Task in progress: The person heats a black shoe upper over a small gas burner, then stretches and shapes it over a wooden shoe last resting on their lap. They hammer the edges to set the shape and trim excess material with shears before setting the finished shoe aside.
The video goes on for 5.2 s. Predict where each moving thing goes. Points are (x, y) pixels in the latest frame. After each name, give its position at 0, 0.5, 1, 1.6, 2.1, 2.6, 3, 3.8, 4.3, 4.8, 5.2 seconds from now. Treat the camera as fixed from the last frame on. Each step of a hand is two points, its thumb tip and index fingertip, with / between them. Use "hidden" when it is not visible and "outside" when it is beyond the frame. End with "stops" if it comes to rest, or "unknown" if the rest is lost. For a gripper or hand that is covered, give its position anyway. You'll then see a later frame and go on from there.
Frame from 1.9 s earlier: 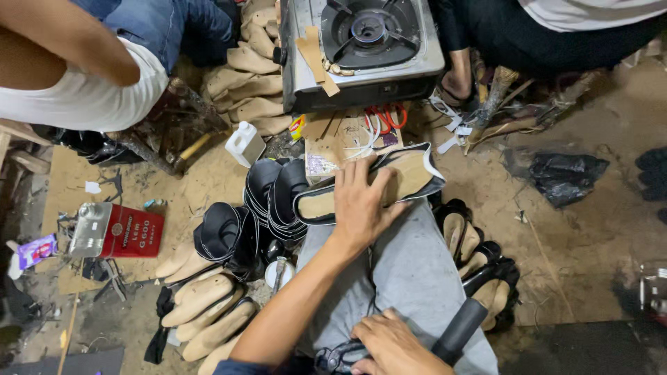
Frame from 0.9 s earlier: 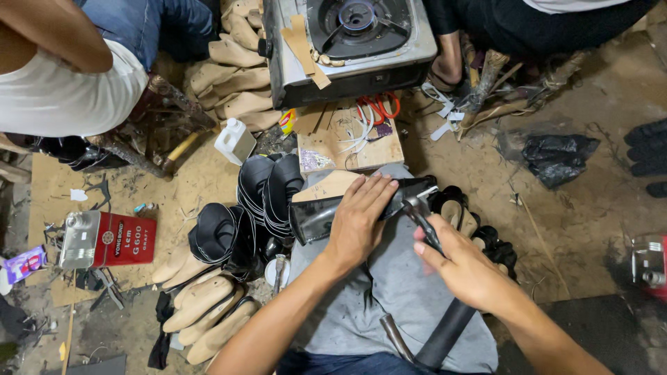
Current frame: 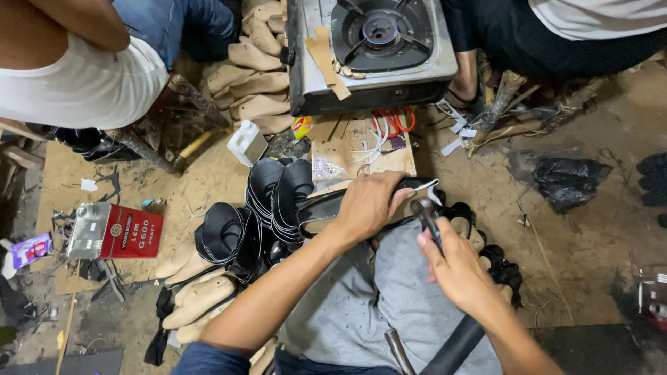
black shoe upper on a wooden last: (367, 206) (369, 200) (373, 194) (364, 205) (384, 216) (372, 203) (378, 202) (382, 200) (387, 203) (380, 222) (376, 210)
black-handled metal pincers: (432, 229) (441, 206) (427, 227) (405, 263) (405, 270) (371, 239) (366, 235) (383, 238) (360, 327) stops
left hand: (409, 192)/(401, 179) (400, 208)/(411, 172) (405, 200)/(411, 157) (333, 223)/(318, 199) (351, 262)/(358, 236) (330, 226)/(335, 202) (334, 229)/(342, 196) (350, 228)/(348, 187) (343, 239)/(348, 202) (329, 228)/(332, 213) (368, 230)/(363, 219)
right hand: (421, 241)/(429, 240) (432, 210)/(430, 213) (426, 214)/(413, 224) (395, 265)/(394, 264) (399, 292)/(391, 276) (362, 246)/(370, 243) (366, 251)/(376, 243) (378, 251)/(382, 248) (376, 288)/(380, 269) (425, 241)/(426, 225) (418, 254)/(415, 246)

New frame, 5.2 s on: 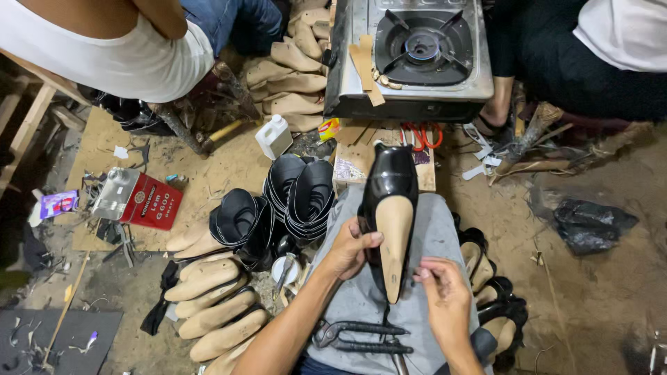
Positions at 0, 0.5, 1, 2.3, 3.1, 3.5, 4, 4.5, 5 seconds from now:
black shoe upper on a wooden last: (390, 219) (387, 216) (407, 244) (492, 17) (486, 16) (491, 21) (473, 41) (425, 169) (410, 201)
left hand: (378, 237)/(375, 225) (375, 230)/(375, 219) (390, 199)/(390, 177) (387, 217)/(398, 207) (387, 214)/(398, 205) (388, 213)/(399, 205) (385, 211)/(396, 202) (362, 176)/(377, 164) (430, 190)/(428, 153)
right hand: (424, 269)/(423, 261) (421, 266)/(420, 257) (438, 278)/(419, 267) (472, 40)/(453, 31) (482, 21)/(469, 6) outside (472, 23)/(487, 4) (477, 180)/(461, 171) (499, 228)/(490, 216)

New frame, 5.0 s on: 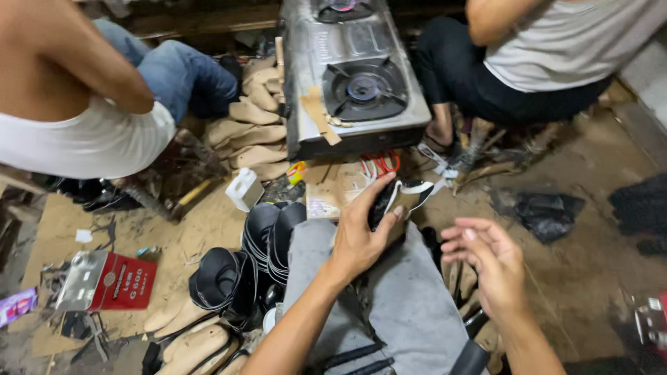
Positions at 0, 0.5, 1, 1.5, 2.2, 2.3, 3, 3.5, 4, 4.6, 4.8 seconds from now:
black shoe upper on a wooden last: (384, 224) (379, 230) (375, 241) (376, 237) (382, 233) (383, 235) (374, 244) (380, 242) (381, 243) (376, 239) (379, 236)
black-handled metal pincers: (349, 363) (349, 363) (349, 363) (349, 363) (386, 337) (400, 295) (458, 270) (420, 266) (452, 260) (441, 239) (430, 238)
left hand: (399, 210)/(389, 178) (405, 216)/(407, 188) (402, 231)/(402, 202) (397, 221)/(400, 196) (394, 224)/(396, 198) (392, 229)/(396, 201) (396, 242)/(401, 212) (398, 246)/(400, 205) (404, 246)/(418, 210) (405, 237)/(416, 198) (406, 233)/(406, 191)
right hand: (469, 232)/(459, 223) (427, 219)/(435, 205) (420, 225)/(425, 215) (417, 255)/(422, 249) (389, 359)/(374, 319) (420, 327)/(397, 301) (456, 274)/(433, 268) (413, 268)/(409, 273) (437, 274)/(439, 271) (438, 261)/(444, 251) (424, 258)/(437, 252)

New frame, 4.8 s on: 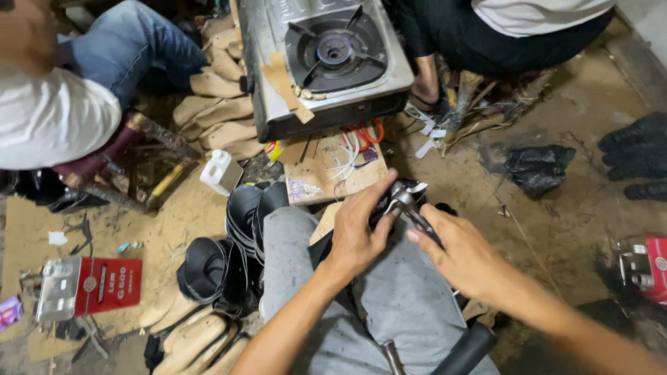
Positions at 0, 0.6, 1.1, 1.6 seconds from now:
black-handled metal pincers: (419, 219) (437, 196) (433, 179) (429, 180)
left hand: (393, 214)/(390, 170) (390, 206)/(388, 169) (390, 205)/(389, 168) (384, 200)/(383, 164)
right hand: (413, 238)/(427, 229) (412, 209)/(430, 203) (410, 186)/(426, 186) (424, 196)/(428, 190)

